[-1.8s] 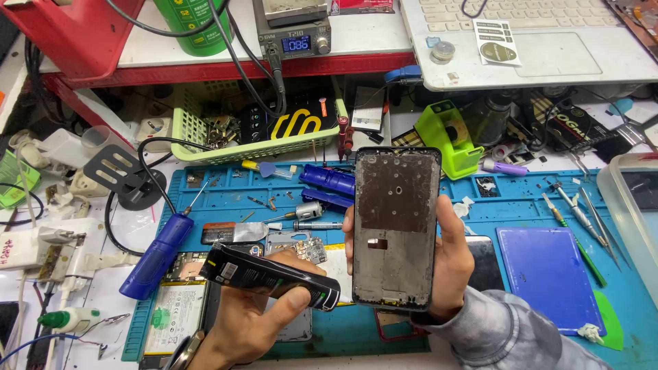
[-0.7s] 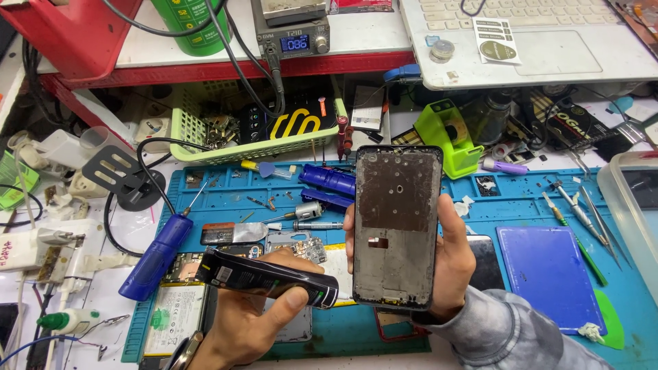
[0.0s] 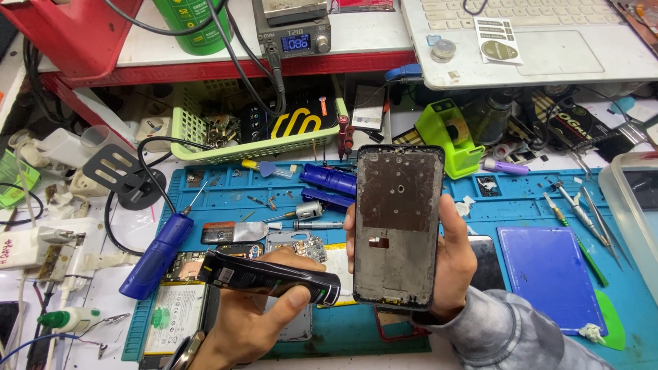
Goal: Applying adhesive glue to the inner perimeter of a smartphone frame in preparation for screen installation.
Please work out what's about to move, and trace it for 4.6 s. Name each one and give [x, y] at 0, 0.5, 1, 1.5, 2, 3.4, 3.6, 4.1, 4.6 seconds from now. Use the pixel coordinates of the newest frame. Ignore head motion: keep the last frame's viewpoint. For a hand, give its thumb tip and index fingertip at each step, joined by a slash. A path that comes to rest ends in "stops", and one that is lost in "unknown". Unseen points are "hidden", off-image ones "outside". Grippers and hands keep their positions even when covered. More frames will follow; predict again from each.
black glue tube: [271, 277] [267, 277] [266, 276] [271, 278] [263, 279] [262, 290] [266, 291] [267, 293] [273, 298]
smartphone frame: [397, 227] [395, 228] [395, 228] [398, 226] [410, 210] [402, 224] stops
left hand: [305, 288]/[320, 273] [304, 285]/[316, 266] [300, 285]/[315, 268] [304, 289]/[319, 274] [289, 279]/[302, 267] [292, 282]/[296, 262] [296, 285]/[302, 265] [298, 287]/[304, 267] [304, 292]/[309, 269]
right hand: [445, 199]/[359, 201] [441, 198]/[356, 204] [442, 197]/[357, 203] [446, 197]/[360, 200] [429, 193]/[376, 185] [391, 230]/[380, 203] [392, 230]/[382, 202] [394, 231]/[382, 201] [393, 231]/[379, 206]

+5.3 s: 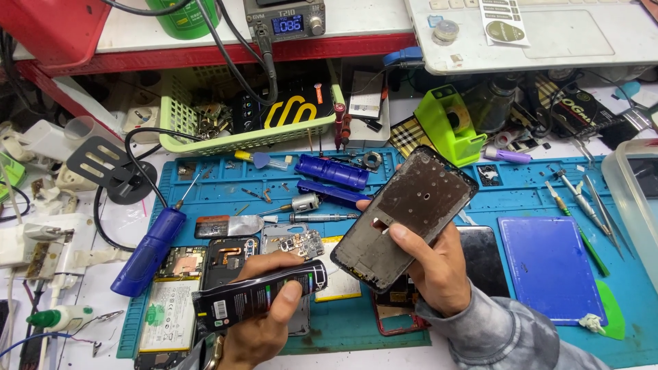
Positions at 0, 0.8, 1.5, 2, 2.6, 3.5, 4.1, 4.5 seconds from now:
right hand: [394, 226]/[383, 195] [397, 225]/[385, 194] [397, 225]/[387, 192] [396, 225]/[390, 187] [396, 227]/[387, 193] [389, 237]/[378, 201] stops

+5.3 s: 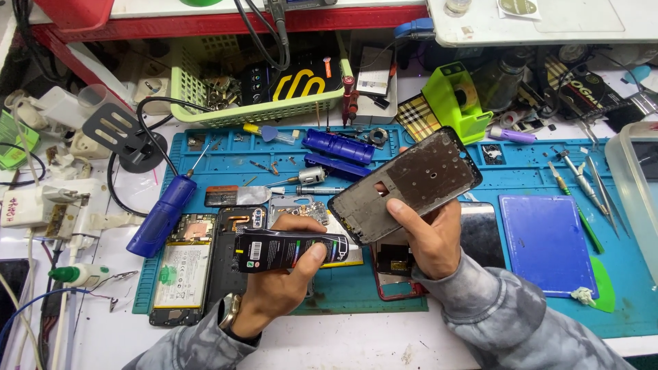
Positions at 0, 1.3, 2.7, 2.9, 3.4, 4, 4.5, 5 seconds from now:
black glue tube: [291, 251] [293, 252] [292, 253] [291, 253] [287, 252] [281, 249] [275, 248] [271, 247]
left hand: [319, 246]/[321, 232] [323, 249]/[323, 233] [320, 248]/[320, 232] [317, 246]/[318, 233] [314, 245]/[316, 231] [309, 242]/[308, 228] [303, 239]/[303, 223] [298, 238]/[298, 223]
right hand: [392, 201]/[401, 166] [392, 202]/[403, 159] [394, 201]/[400, 168] [393, 200]/[398, 176] [395, 203]/[395, 185] [394, 200]/[397, 173] [395, 202]/[399, 179] [395, 202]/[401, 180]

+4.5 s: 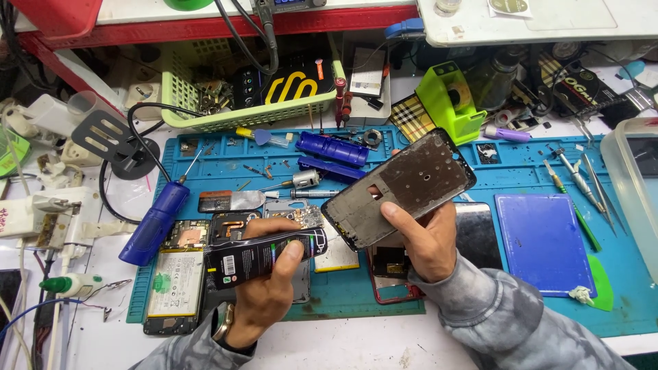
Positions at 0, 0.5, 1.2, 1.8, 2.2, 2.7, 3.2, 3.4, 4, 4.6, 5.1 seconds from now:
black glue tube: [266, 255] [262, 255] [259, 254] [261, 254] [258, 254] [242, 230] [265, 238] [263, 237] [235, 220] stops
smartphone frame: [399, 189] [399, 189] [399, 190] [399, 190] [400, 189] [396, 189] [378, 184] [375, 185] [357, 189] [358, 228] [356, 238]
left hand: [295, 245]/[294, 229] [290, 245]/[290, 229] [287, 243]/[286, 227] [290, 243]/[290, 227] [287, 244]/[287, 227] [259, 227]/[271, 217] [274, 236]/[287, 231] [272, 234]/[289, 236] [236, 217]/[252, 206] [243, 214]/[260, 205] [245, 214]/[260, 207]
right hand: [388, 205]/[392, 181] [388, 206]/[393, 182] [388, 206]/[393, 178] [387, 207]/[389, 182] [389, 206]/[392, 185] [389, 202]/[390, 173] [386, 223]/[388, 167] [391, 224]/[386, 164] [452, 164]/[371, 161] [396, 200]/[354, 197] [393, 206]/[343, 198]

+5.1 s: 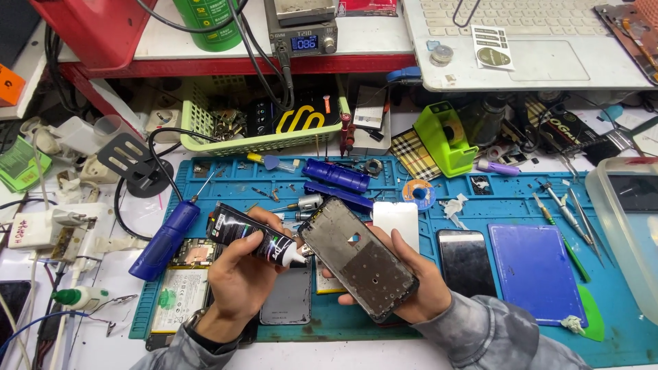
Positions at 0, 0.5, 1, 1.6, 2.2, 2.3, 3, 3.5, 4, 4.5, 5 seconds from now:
black glue tube: [252, 236] [262, 216] [260, 207] [260, 218] [262, 221] [260, 223] [257, 224] [257, 224] [255, 224] [258, 225] [266, 230]
smartphone frame: [358, 259] [378, 247] [379, 237] [378, 239] stops
left hand: [259, 233]/[272, 227] [263, 205]/[294, 203] [284, 214]/[292, 240] [290, 222]/[299, 230] [293, 224]/[298, 207] [290, 224]/[294, 205] [288, 223]/[292, 204] [288, 225]/[291, 205] [285, 222]/[291, 206] [289, 225]/[291, 209] [294, 232]/[303, 222]
right hand: [393, 230]/[347, 222] [419, 226]/[374, 207] [416, 223]/[376, 204] [414, 226]/[377, 206] stops

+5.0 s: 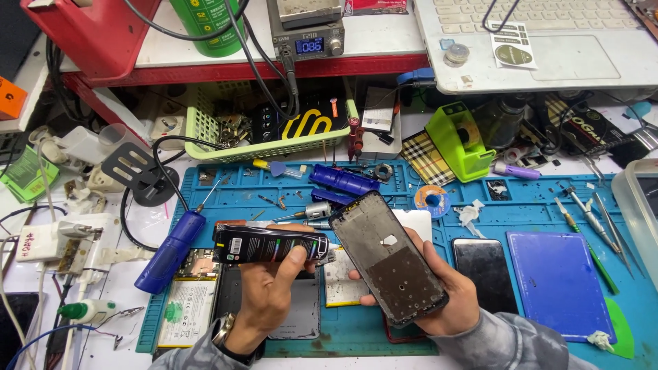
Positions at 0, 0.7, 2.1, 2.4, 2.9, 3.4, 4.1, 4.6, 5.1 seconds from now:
black glue tube: [271, 247] [272, 246] [273, 250] [272, 249] [266, 246] [263, 244] [274, 249] [285, 258] [290, 259]
left hand: [301, 249]/[310, 237] [301, 248]/[311, 239] [304, 250]/[314, 239] [302, 250]/[313, 240] [298, 247]/[302, 235] [296, 244]/[300, 232] [303, 252]/[312, 240] [316, 263]/[319, 245] [320, 264]/[325, 249]

